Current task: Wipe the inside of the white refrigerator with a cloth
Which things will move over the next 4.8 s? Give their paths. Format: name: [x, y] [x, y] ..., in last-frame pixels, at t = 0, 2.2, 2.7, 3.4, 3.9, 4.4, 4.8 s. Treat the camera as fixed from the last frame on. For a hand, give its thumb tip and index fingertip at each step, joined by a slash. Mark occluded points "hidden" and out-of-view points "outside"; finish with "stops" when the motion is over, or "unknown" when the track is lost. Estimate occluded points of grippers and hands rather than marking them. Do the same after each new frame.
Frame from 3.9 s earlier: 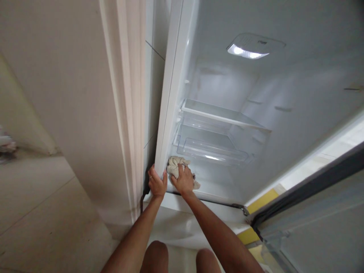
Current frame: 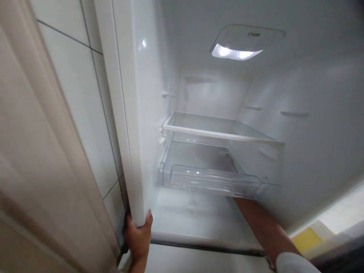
beige patterned cloth: hidden hidden hidden [221, 206] [222, 200] [203, 219] outside

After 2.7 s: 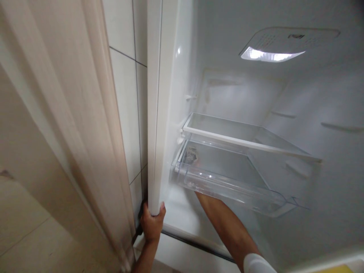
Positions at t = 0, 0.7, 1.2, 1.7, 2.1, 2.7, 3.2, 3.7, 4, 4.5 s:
beige patterned cloth: hidden [234, 214] [236, 207] [214, 222] outside outside hidden outside outside hidden

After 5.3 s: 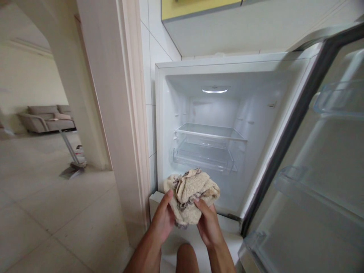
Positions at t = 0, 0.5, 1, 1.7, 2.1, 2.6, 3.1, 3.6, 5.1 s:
beige patterned cloth: [191, 193] [193, 201] [180, 175] [193, 140] [197, 142] [215, 153] [207, 146] [201, 141] [184, 138]
left hand: [173, 189]/[183, 184] [188, 204]/[185, 187] [185, 183]/[180, 171] [196, 144]/[189, 138] [199, 146]/[192, 140] [213, 160]/[215, 152] unknown
right hand: [195, 196]/[191, 183] [191, 206]/[194, 189] [180, 187]/[193, 169] [209, 185]/[213, 179] [211, 176]/[215, 174] [218, 157]/[220, 165] [217, 156]/[216, 163] [217, 157]/[217, 165] [214, 157]/[216, 164]

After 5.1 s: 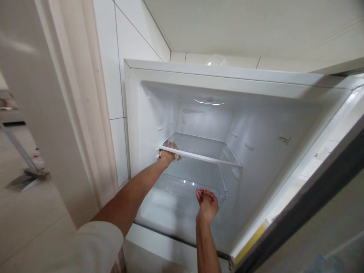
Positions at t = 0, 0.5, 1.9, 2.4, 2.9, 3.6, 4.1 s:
beige patterned cloth: [170, 152] [175, 145] [223, 157] [223, 180] [217, 169] [210, 157] [174, 160]
left hand: [176, 152]/[177, 148] [178, 144]/[180, 142] [229, 158]/[224, 154] [229, 179]/[229, 181] unknown

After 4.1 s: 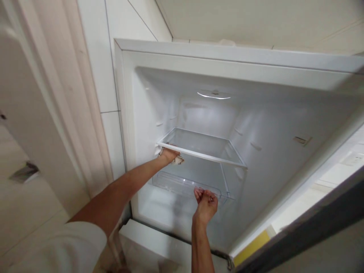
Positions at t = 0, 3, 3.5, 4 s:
beige patterned cloth: [173, 157] hidden [210, 144] [223, 152]

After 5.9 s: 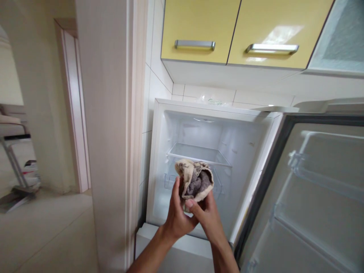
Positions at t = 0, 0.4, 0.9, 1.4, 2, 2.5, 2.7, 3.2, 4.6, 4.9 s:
beige patterned cloth: [195, 180] [199, 173] [211, 142] [172, 131] [179, 125] [186, 125] [199, 126] [217, 136] [202, 132] [216, 135]
left hand: [198, 209]/[173, 177] [198, 201]/[186, 170] [159, 162]/[153, 151] [161, 157]/[149, 150] [161, 157]/[149, 149] [161, 157]/[149, 154] stops
right hand: [187, 199]/[192, 180] [193, 178]/[201, 168] [208, 139]/[221, 134] [164, 132]/[171, 126] [177, 126]/[179, 121] [188, 126]/[186, 121] [201, 127]/[200, 123] [218, 135]/[221, 134] [204, 135]/[206, 128] [217, 135]/[220, 131]

